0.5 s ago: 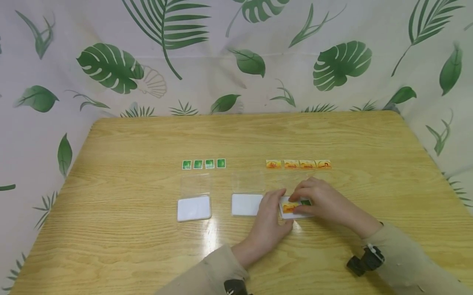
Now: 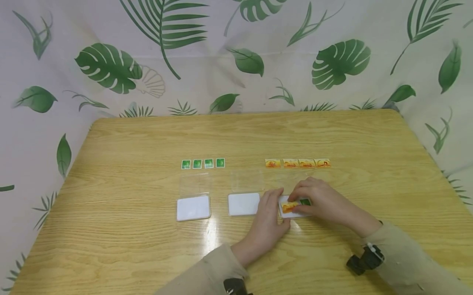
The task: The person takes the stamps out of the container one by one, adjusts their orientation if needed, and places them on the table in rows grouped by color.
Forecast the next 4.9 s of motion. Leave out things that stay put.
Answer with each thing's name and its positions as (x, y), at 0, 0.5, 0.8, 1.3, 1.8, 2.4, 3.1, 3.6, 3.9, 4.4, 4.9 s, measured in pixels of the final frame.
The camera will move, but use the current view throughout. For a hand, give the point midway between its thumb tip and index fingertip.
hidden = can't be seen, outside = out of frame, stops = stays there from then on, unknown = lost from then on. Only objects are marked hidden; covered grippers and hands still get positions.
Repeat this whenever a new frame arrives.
yellow-orange stamp: (290, 207) (302, 188) (318, 174) (337, 163) stops
right hand: (293, 202) (305, 185) (320, 171) (335, 159) (337, 157) (336, 156) (335, 158) (335, 158) (335, 158) (333, 156) (308, 189)

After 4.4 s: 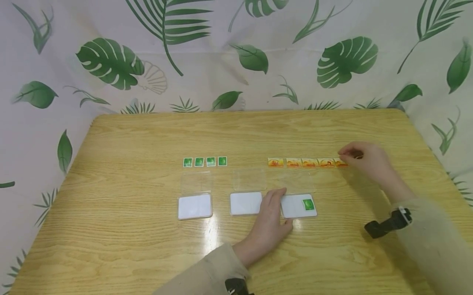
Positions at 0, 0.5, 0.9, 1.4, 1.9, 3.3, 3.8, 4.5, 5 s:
green stamp: (308, 204) (308, 204) (308, 204) (308, 204) (307, 188) (244, 155) (234, 160) stops
right hand: (337, 156) (311, 189) (309, 198) (309, 201) (307, 184) (250, 155) (241, 159) (243, 161) (247, 157)

